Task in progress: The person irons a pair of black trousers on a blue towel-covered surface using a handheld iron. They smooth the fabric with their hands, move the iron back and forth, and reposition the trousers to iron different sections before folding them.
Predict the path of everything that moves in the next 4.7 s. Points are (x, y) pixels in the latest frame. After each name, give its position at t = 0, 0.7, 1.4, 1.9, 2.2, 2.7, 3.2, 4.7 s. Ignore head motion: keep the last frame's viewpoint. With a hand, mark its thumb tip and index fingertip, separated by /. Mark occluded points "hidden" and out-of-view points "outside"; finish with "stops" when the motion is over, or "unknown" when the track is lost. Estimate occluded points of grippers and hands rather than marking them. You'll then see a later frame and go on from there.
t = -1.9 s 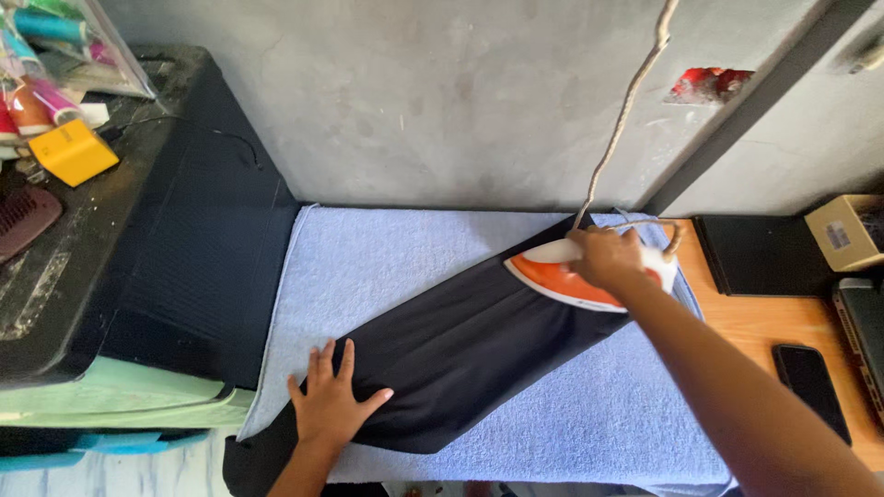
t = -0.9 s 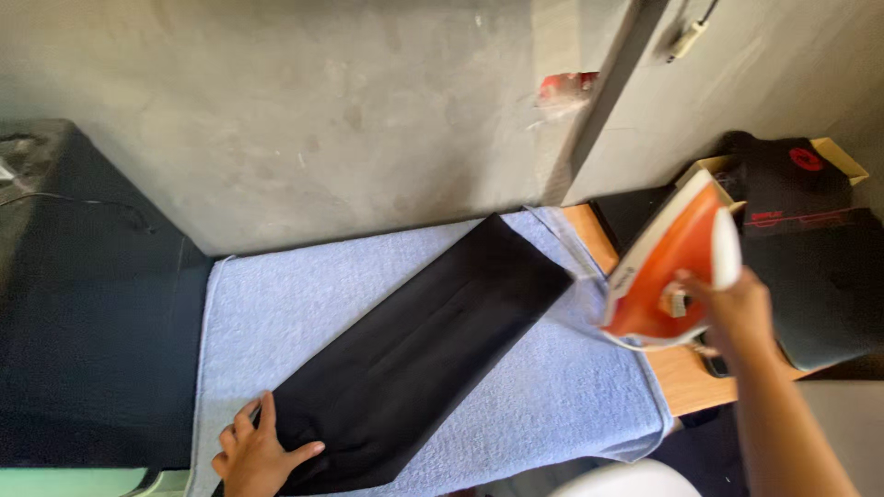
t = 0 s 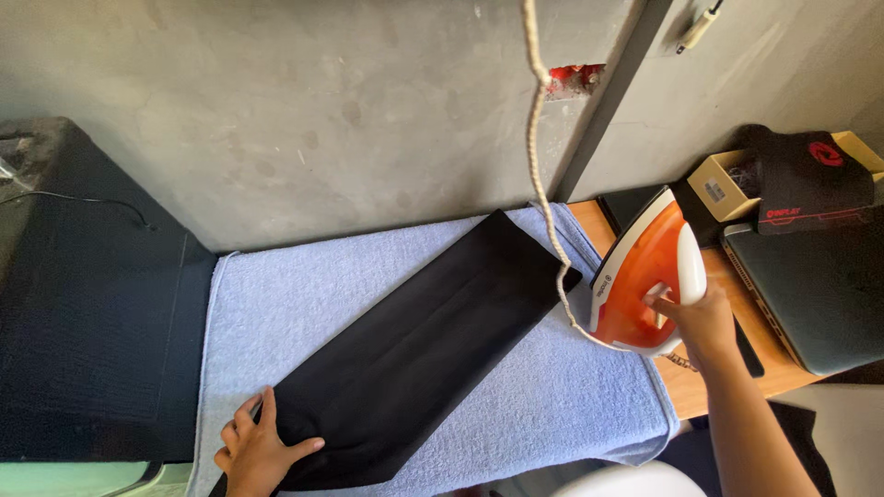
orange and white iron: (646, 280) (605, 347) (504, 287) (511, 300) (453, 354) (517, 282) (520, 253) (384, 343)
left hand: (323, 447)/(269, 395) (325, 448)/(267, 393) (343, 426)/(288, 397) (546, 187)/(542, 205) (487, 153)/(506, 165) (326, 374)/(306, 356) (335, 447)/(284, 385) (302, 458)/(263, 402)
right hand: (649, 296)/(664, 284) (654, 369)/(629, 317) (475, 283)/(490, 261) (446, 310)/(456, 296) (409, 335)/(418, 316) (499, 253)/(514, 241) (510, 247)/(507, 220) (364, 373)/(353, 340)

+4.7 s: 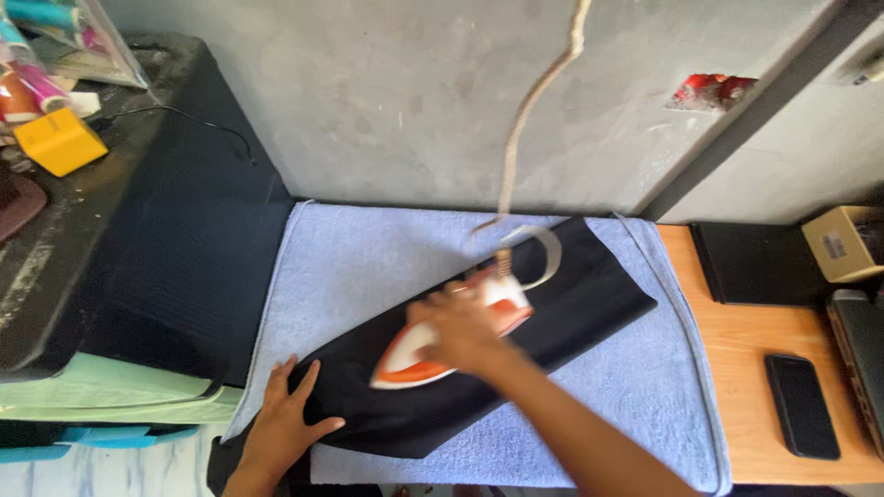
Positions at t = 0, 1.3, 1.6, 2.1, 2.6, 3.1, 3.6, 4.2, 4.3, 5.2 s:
orange and white iron: (449, 335) (499, 312) (517, 298) (560, 280) (465, 339) (597, 280) (486, 361) (644, 302) (626, 310) (577, 279)
left hand: (342, 423)/(317, 357) (336, 438)/(318, 357) stops
right hand: (422, 361)/(419, 324) (469, 319)/(469, 282) (519, 297)/(499, 267) (539, 281)/(542, 256) (440, 356)/(437, 324) (573, 279)/(570, 256) (470, 393)/(462, 363) (625, 306)/(626, 280) (607, 320)/(602, 288) (552, 277)/(552, 256)

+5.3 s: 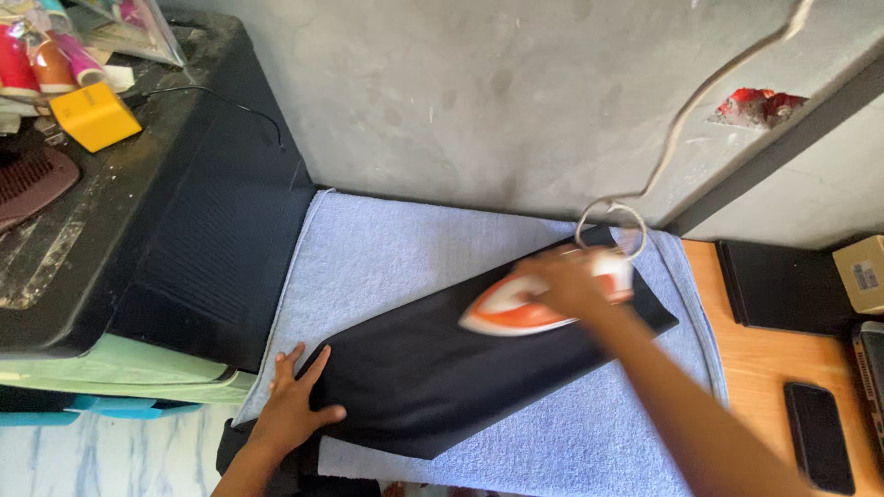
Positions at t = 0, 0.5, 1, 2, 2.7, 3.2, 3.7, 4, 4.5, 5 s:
orange and white iron: (546, 297) (468, 315) (550, 286) (549, 294) (421, 345) (560, 297) (377, 374) (509, 312) (498, 313) (497, 304)
black trousers: (456, 366) (413, 404) (382, 408) (390, 396) (424, 384) stops
left hand: (339, 417)/(327, 343) (259, 479)/(230, 445) (229, 462)/(247, 448) (223, 398)/(215, 401) (333, 426)/(330, 391) (320, 463)/(275, 386) (316, 473)/(270, 381) stops
right hand: (520, 299)/(517, 272) (432, 321)/(448, 286) (527, 282)/(528, 261) (523, 293)/(525, 270) (391, 358)/(392, 326) (534, 290)/(540, 268) (333, 391)/(338, 359) (483, 306)/(486, 277) (473, 317)/(466, 285) (469, 313)/(467, 288)

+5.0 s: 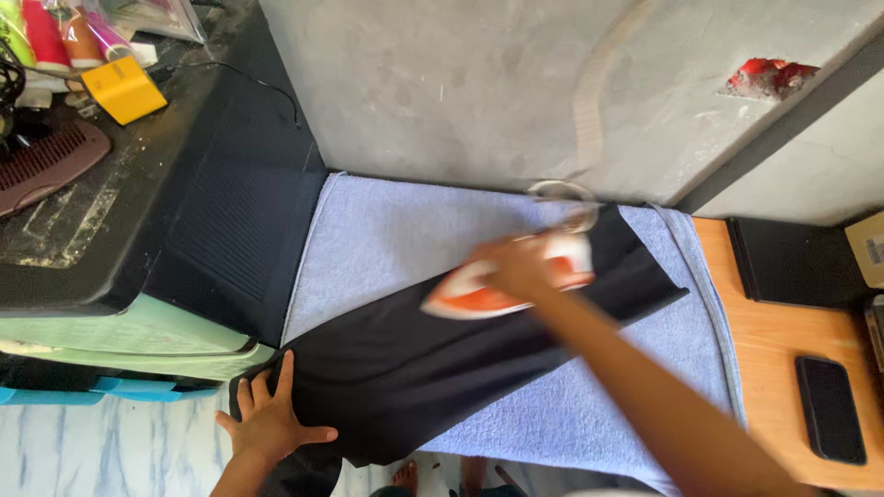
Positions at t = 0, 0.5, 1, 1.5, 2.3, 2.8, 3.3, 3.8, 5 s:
orange and white iron: (507, 279) (607, 264) (589, 293) (581, 326) (640, 257) (487, 316) (559, 278) (496, 289) (591, 250)
left hand: (336, 440)/(286, 356) (405, 475)/(403, 432) (407, 464)/(407, 457) (410, 474)/(395, 470) (341, 385)/(335, 346) (338, 399)/(312, 341) (333, 416)/(304, 342) (334, 413)/(289, 334) (329, 422)/(284, 338)
right hand: (480, 287)/(477, 264) (584, 259)/(582, 239) (570, 307)/(563, 275) (561, 348)/(552, 314) (612, 248)/(617, 227) (459, 334)/(451, 308) (545, 270)/(549, 248) (470, 303)/(466, 276) (562, 240)/(569, 224)

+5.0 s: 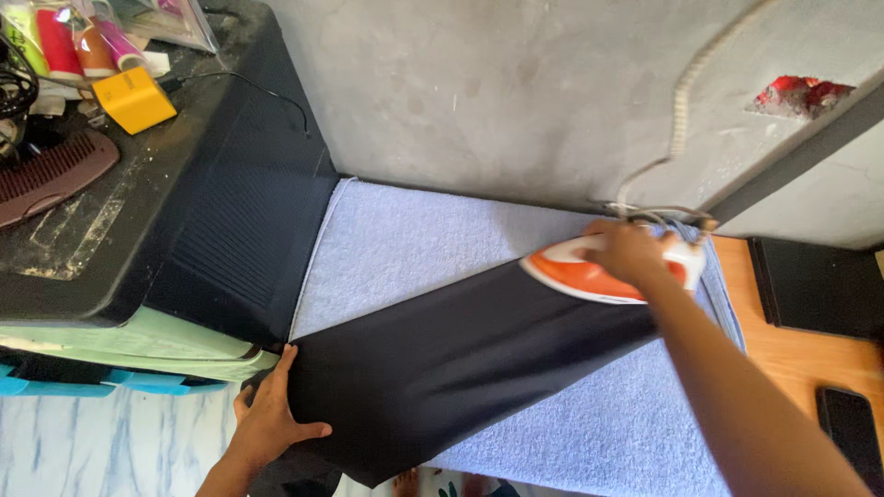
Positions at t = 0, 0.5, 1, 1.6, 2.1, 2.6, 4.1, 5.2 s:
orange and white iron: (610, 269) (408, 329) (583, 271) (785, 301) (852, 376) (859, 385) (803, 400) (803, 400)
black trousers: (449, 359) (449, 359) (449, 359) (522, 359) (500, 359) (493, 363) (453, 403) (446, 372)
left hand: (330, 435)/(289, 346) (331, 434)/(290, 344) (328, 436)/(287, 349) (388, 337)/(374, 332) (318, 353)/(313, 324) (313, 338)/(311, 332) (330, 385)/(320, 374) (327, 372)/(330, 374)
right hand: (580, 257)/(588, 240) (354, 332)/(362, 308) (545, 242)/(562, 223) (779, 323)/(826, 309) (805, 394)/(848, 396) (818, 412)/(836, 404) (454, 323)/(460, 317) (667, 253)/(674, 258)

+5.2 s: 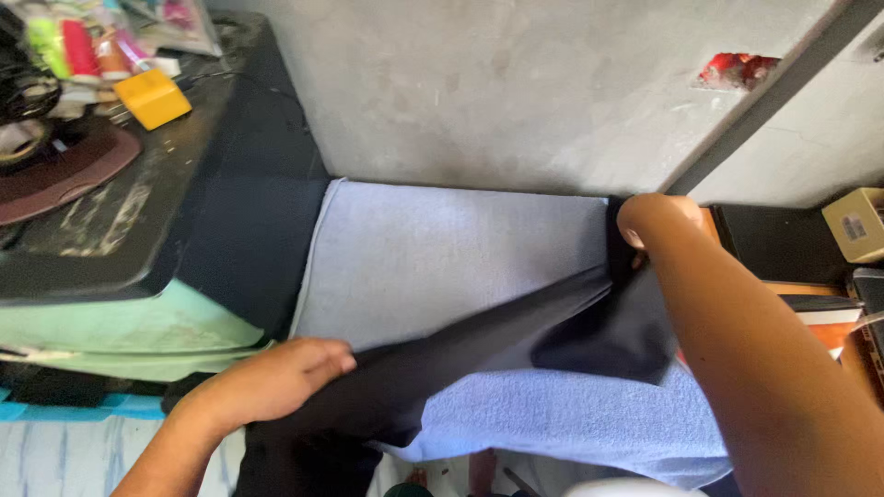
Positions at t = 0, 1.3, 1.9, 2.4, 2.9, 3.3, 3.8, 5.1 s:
orange and white iron: (822, 324) (822, 324) (822, 324) (822, 324) (822, 324) (822, 324) outside outside
black trousers: (463, 352) (462, 297) (461, 302) (455, 304) (479, 297) (506, 287) (506, 287) (589, 258)
left hand: (350, 365)/(350, 368) (369, 265)/(360, 258) (374, 284)/(361, 286) (362, 270)/(350, 264) (364, 259)/(352, 263) (491, 275)/(506, 264) (581, 306)/(579, 274) (669, 238)/(671, 217)
right hand: (647, 237)/(653, 241) (522, 353)/(514, 333) (447, 433)/(460, 421) (472, 384)/(461, 395) (464, 391)/(465, 414) (698, 417)/(738, 426) (791, 362)/(817, 348) outside

